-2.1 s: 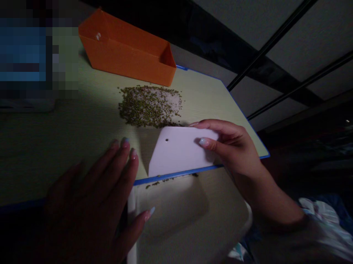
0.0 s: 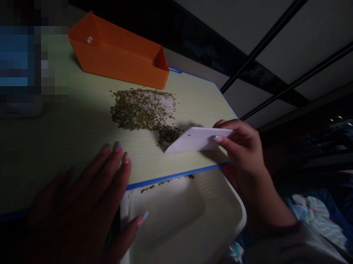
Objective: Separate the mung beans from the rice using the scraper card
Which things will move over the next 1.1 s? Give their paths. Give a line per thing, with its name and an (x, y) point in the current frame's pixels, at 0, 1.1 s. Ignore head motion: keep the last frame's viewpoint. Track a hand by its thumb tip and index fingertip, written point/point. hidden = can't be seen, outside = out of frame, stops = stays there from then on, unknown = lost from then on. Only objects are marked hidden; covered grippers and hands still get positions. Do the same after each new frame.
white plastic scraper card: (199, 139) (181, 202)
right hand: (212, 139)/(216, 136) (192, 228)/(185, 235)

